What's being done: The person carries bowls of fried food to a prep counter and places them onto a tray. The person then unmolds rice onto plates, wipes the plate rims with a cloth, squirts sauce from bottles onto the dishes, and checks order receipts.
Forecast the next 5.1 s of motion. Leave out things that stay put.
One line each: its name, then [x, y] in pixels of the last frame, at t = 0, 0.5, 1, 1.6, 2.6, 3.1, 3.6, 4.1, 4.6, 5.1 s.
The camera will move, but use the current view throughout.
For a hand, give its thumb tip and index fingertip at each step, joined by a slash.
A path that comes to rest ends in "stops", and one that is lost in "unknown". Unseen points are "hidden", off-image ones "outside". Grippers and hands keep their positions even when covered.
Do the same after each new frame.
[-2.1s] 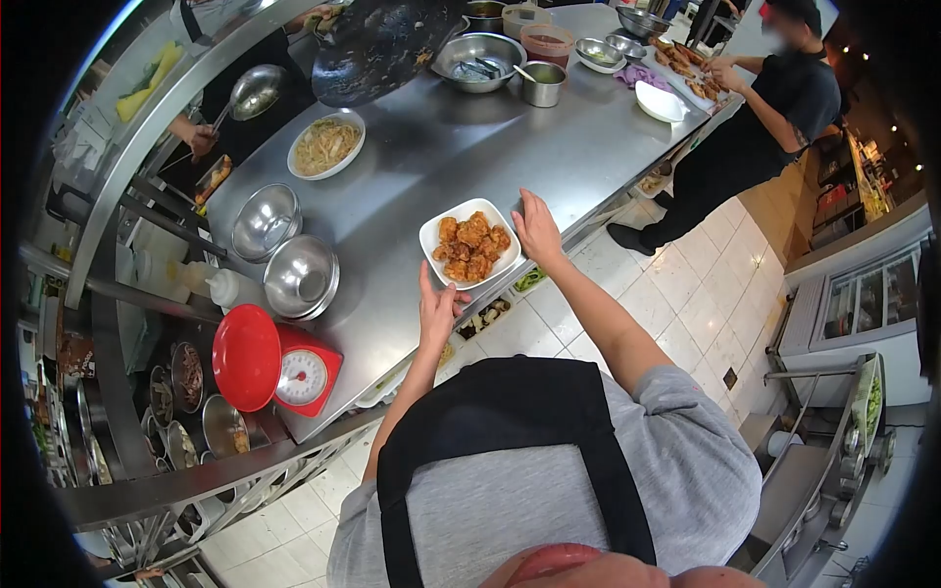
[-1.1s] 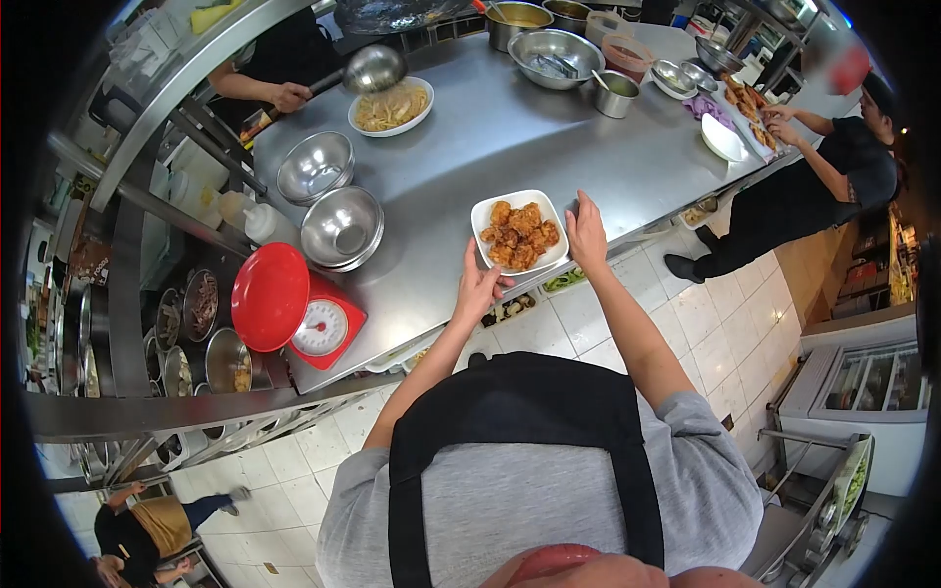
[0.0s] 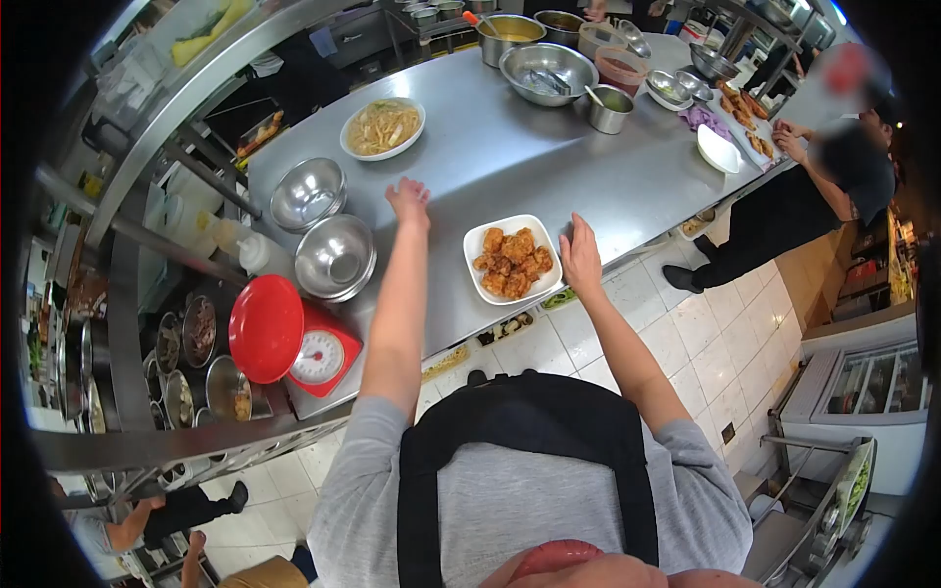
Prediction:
square white bowl of fried chicken chunks: [512, 260] [512, 260] [512, 260] [512, 260] [511, 259] [511, 259] [520, 267] [512, 317] [451, 440] [369, 570]
oval white plate of noodles: [382, 128] [387, 126] [421, 181] [428, 206] stops
square white bowl for sliced fried cutlet: [719, 148] [719, 148] [719, 148] [719, 148] [719, 148] [719, 148] [719, 148] [717, 151] [671, 214] [399, 499]
left hand: [403, 176]/[393, 181] [384, 145]/[378, 149] [416, 216]/[391, 216] [424, 247]/[399, 252] [489, 294]/[477, 268] [490, 296]/[474, 272] [512, 314]/[484, 290] [517, 372]/[476, 349] [461, 489]/[428, 464] outside/[374, 585]
right hand: [564, 237]/[578, 215] [564, 235]/[579, 213] [563, 237]/[576, 214] [657, 205]/[676, 196] [686, 250]/[685, 245] [702, 222]/[696, 220] [724, 182]/[720, 185] [724, 166]/[720, 166] [699, 230]/[691, 224] [440, 467]/[423, 453]

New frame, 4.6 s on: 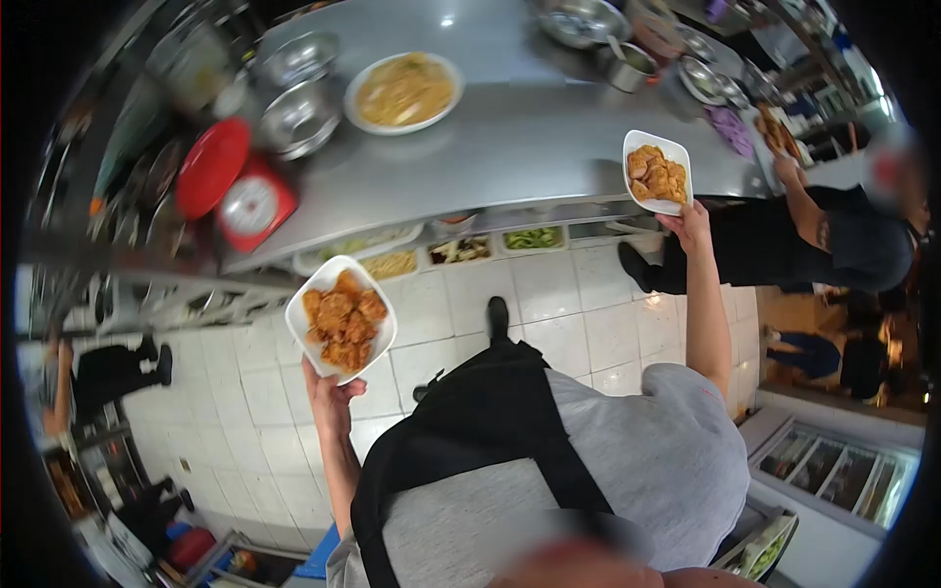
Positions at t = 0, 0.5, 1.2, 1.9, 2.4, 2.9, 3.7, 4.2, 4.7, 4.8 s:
square white bowl of fried chicken chunks: [341, 319] [244, 449] [219, 545] [118, 497] [95, 474] [83, 473] [107, 517] [112, 524] stops
square white bowl for sliced fried cutlet: [657, 172] [281, 368] [170, 491] [97, 449] [78, 434] [69, 436] [80, 473] [79, 484] stops
left hand: [335, 376]/[315, 342] [262, 488]/[246, 471] [236, 558]/[237, 559] [127, 511]/[128, 511] [102, 486]/[103, 486] [86, 478]/[90, 482] [108, 518]/[114, 523] [112, 524]/[118, 529] [117, 530]/[121, 532] [118, 531]/[122, 532]
right hand: [684, 205]/[678, 198] [326, 349]/[316, 331] [159, 471]/[160, 472] [90, 438]/[92, 435] [73, 425]/[74, 423] [64, 429]/[65, 429] [76, 470]/[77, 468] [107, 520]/[106, 518] [111, 528]/[111, 530] [110, 527]/[111, 528]

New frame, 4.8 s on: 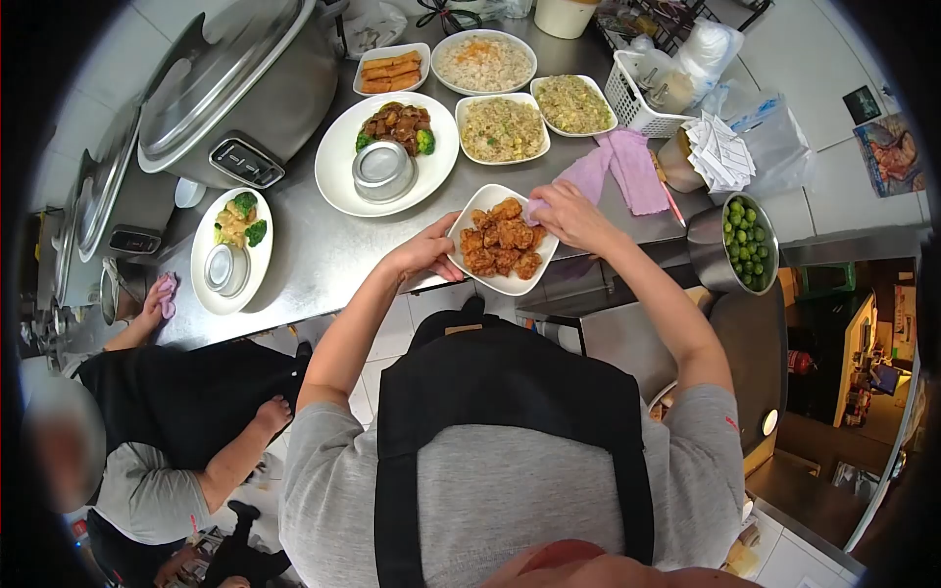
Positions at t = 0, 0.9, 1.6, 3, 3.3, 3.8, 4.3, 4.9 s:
square white bowl of fried chicken chunks: [501, 240] [556, 227] [548, 245] [733, 338] stops
square white bowl for sliced fried cutlet: [687, 414] [687, 414] [687, 414] [766, 320] stops
crumpled purple wiping cloth: [573, 184] [489, 202] [545, 205] stops
oval plate of rice with orange topping: [482, 63] [482, 63] [482, 63] [482, 63] [482, 63] [482, 63] [482, 63] [490, 45]
left hand: [449, 251]/[463, 218] [501, 248]/[497, 199] [495, 260]/[500, 210] [683, 315]/[689, 295] [565, 269]/[567, 259] [443, 187]/[454, 171] [404, 82]/[419, 80] [454, 61]/[457, 57]
right hand: [545, 219]/[541, 211] [579, 214]/[550, 205] [735, 402]/[741, 399] [757, 345]/[755, 339] [796, 348]/[810, 354] [522, 68]/[513, 73] [504, 67]/[502, 75] [647, 260]/[631, 263]

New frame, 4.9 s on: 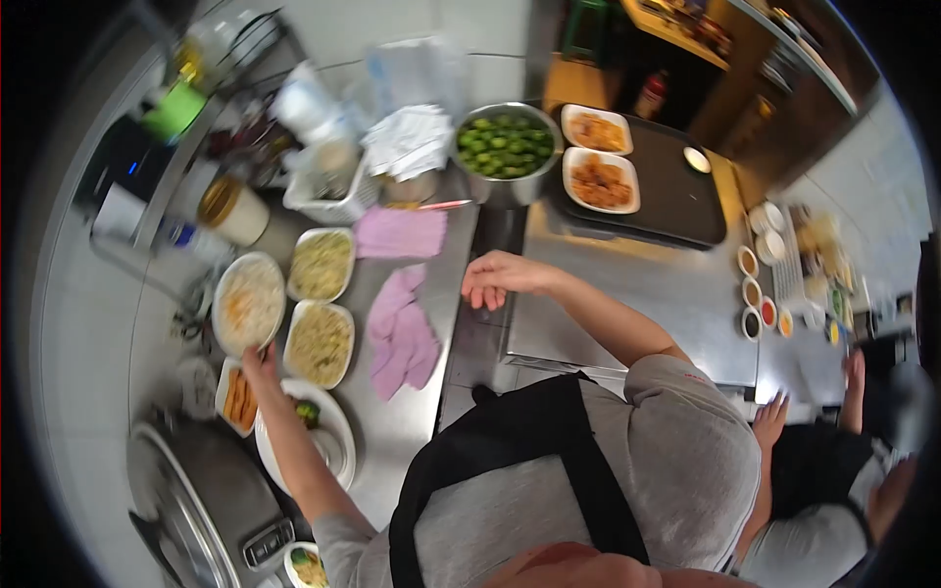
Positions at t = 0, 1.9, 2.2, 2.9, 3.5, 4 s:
oval plate of rice with orange topping: [249, 304] [676, 186] stops

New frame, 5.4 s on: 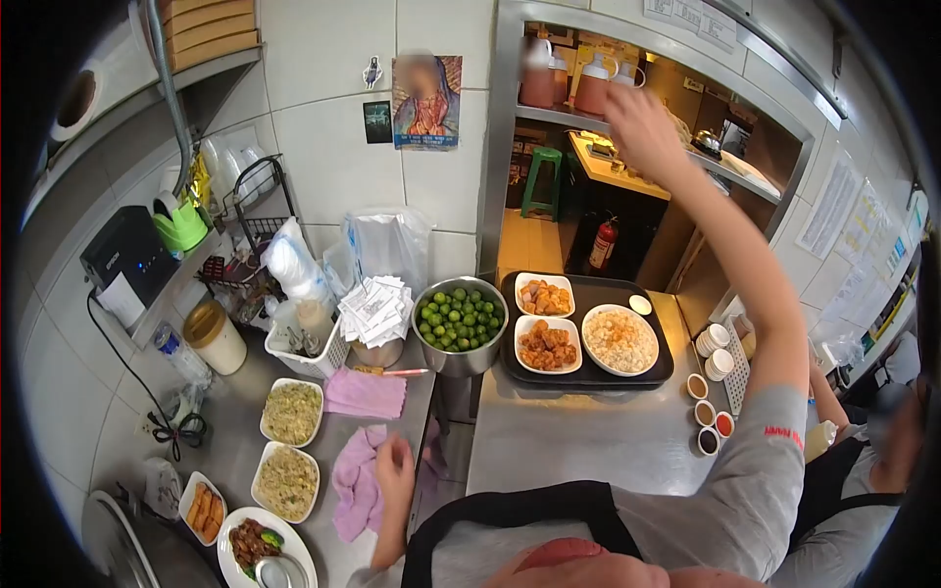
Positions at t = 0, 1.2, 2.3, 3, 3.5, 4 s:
left hand: [407, 446]/[394, 430] [404, 470]/[398, 452] stops
right hand: [619, 127]/[610, 101] outside outside outside outside outside

